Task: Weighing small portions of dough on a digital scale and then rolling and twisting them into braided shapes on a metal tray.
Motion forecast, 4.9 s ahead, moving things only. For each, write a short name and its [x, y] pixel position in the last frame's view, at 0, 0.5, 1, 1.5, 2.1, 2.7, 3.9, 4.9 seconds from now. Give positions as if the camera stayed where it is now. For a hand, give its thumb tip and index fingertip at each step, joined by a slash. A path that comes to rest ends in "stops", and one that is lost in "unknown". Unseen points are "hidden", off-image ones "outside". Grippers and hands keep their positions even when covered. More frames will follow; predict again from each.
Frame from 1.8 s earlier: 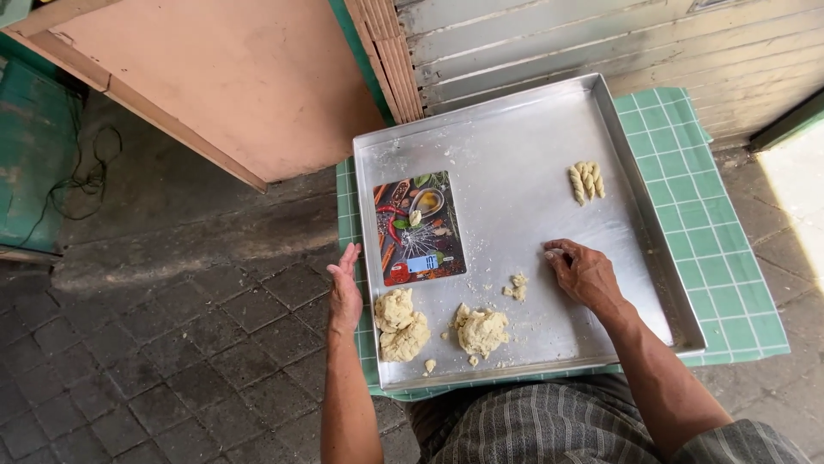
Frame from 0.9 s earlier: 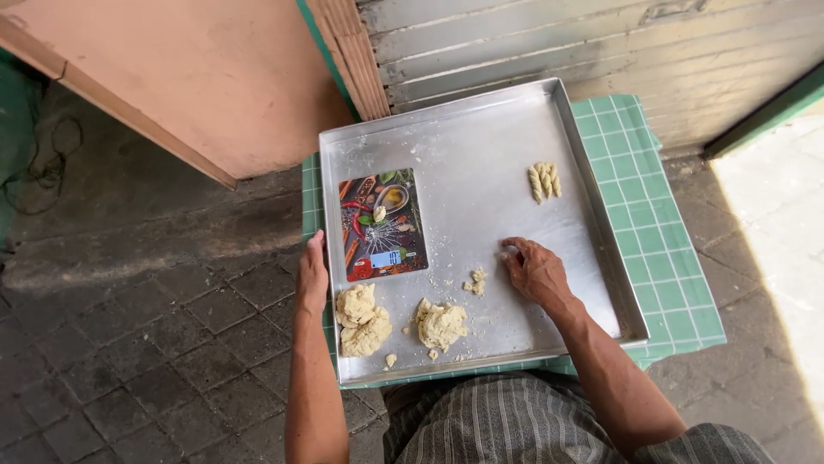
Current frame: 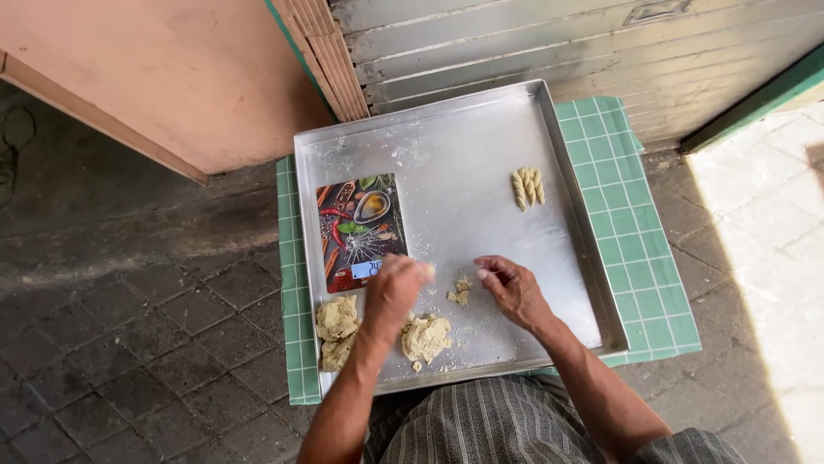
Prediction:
small piece of pale dough: [429, 272] [436, 309] [434, 307] [446, 317] [444, 297] [443, 285] stops
left hand: [426, 274]/[426, 281] [431, 320]/[432, 292] [426, 309]/[430, 313] [438, 324]/[451, 319] [439, 294]/[441, 298] [441, 292]/[446, 294] [430, 274]/[441, 275] [434, 276]/[443, 277]
right hand: [479, 268]/[475, 263] [435, 290]/[434, 282] [431, 310]/[426, 312] [446, 324]/[439, 318] [439, 309]/[438, 291] [448, 276]/[446, 274] [447, 277]/[447, 273] [442, 287]/[446, 275]

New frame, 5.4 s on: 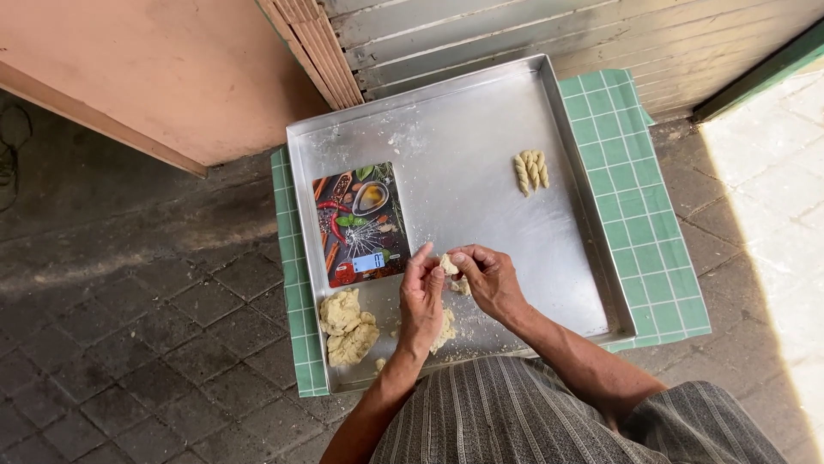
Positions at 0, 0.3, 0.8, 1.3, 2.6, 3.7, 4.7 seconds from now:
left hand: [437, 266]/[439, 250] [439, 266]/[450, 265] [447, 276]/[453, 273] [439, 266]/[446, 262] [448, 272]/[445, 261] [434, 259]/[442, 251] [442, 263]/[453, 259]
right hand: [453, 254]/[446, 258] [448, 270]/[444, 262] [453, 271]/[455, 267] [446, 275]/[446, 262] [455, 262]/[447, 255] [460, 258]/[451, 253] [462, 256]/[462, 252]

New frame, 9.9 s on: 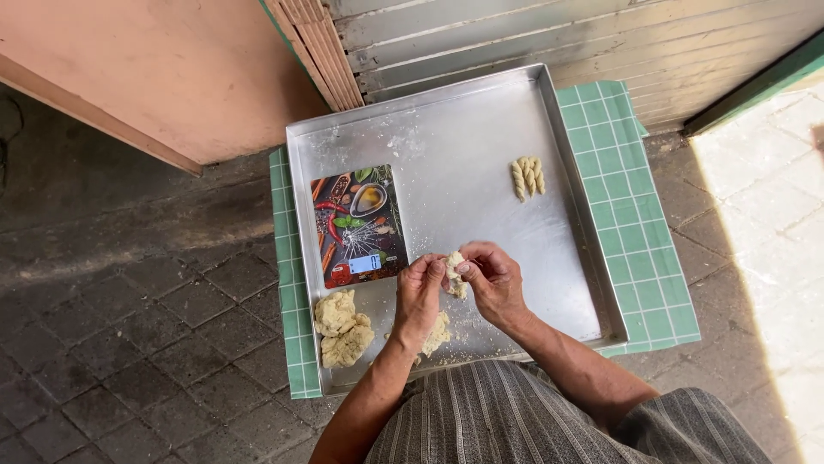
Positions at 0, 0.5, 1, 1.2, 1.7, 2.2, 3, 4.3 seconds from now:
left hand: [440, 260]/[456, 268] [431, 258]/[446, 267] [441, 267]/[450, 271] [435, 262]/[449, 267] [445, 258]/[448, 253] [441, 250]/[447, 250] [435, 254]/[450, 262] [446, 260]/[443, 252]
right hand: [457, 261]/[456, 255] [440, 271]/[444, 264] [444, 272]/[447, 266] [448, 267]/[454, 261] [447, 265]/[446, 259] [458, 259]/[453, 252] [440, 271]/[450, 264] [463, 259]/[467, 244]

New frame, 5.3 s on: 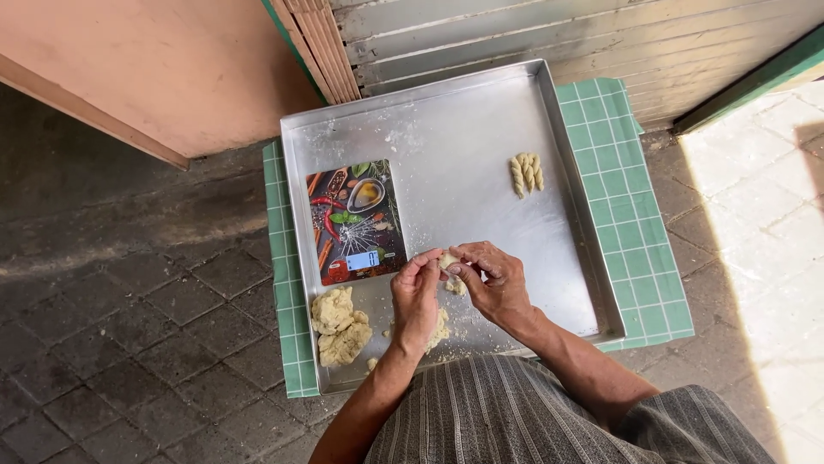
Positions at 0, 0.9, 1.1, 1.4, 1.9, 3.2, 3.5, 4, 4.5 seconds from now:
small piece of pale dough: [448, 260] [456, 267] [459, 277] [462, 268] [450, 261] [464, 262] [463, 261] [456, 256] [452, 261]
left hand: [439, 264]/[448, 258] [441, 260]/[457, 266] [439, 266]/[461, 280] [443, 262]/[465, 278] [443, 256]/[449, 257] [452, 263]/[465, 271] [460, 266]/[462, 251] [444, 259]/[443, 257] [442, 259]/[457, 263]
right hand: [450, 262]/[453, 258] [453, 276]/[458, 278] [455, 290]/[452, 264] [462, 265]/[459, 262] [447, 260]/[444, 266] [461, 269]/[461, 255] [464, 264]/[463, 270] [455, 263]/[454, 253] [458, 249]/[456, 256]

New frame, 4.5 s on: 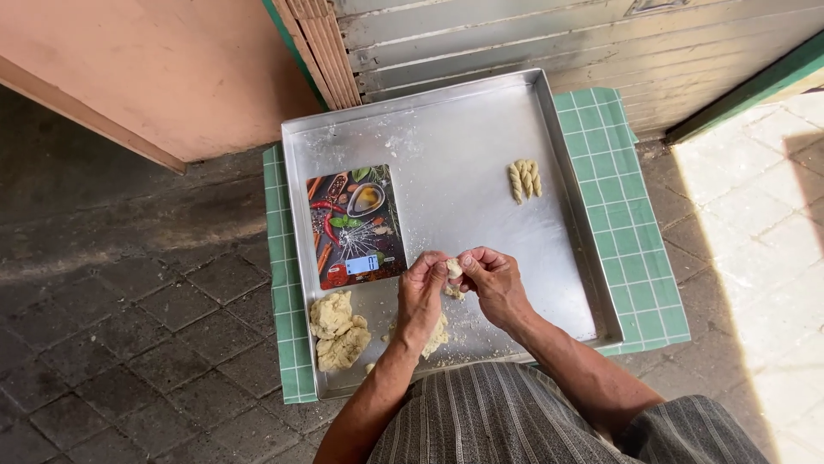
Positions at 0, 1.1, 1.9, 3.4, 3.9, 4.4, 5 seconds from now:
left hand: [444, 264]/[459, 268] [444, 266]/[458, 280] [450, 265]/[457, 271] [453, 265]/[451, 268] [448, 263]/[462, 277] [448, 267]/[458, 289] [441, 260]/[453, 270]
right hand: [459, 255]/[457, 262] [461, 264]/[459, 240] [456, 278]/[464, 273] [456, 280]/[452, 269] [461, 282]/[456, 260] [466, 267]/[465, 251] [456, 271]/[453, 262]

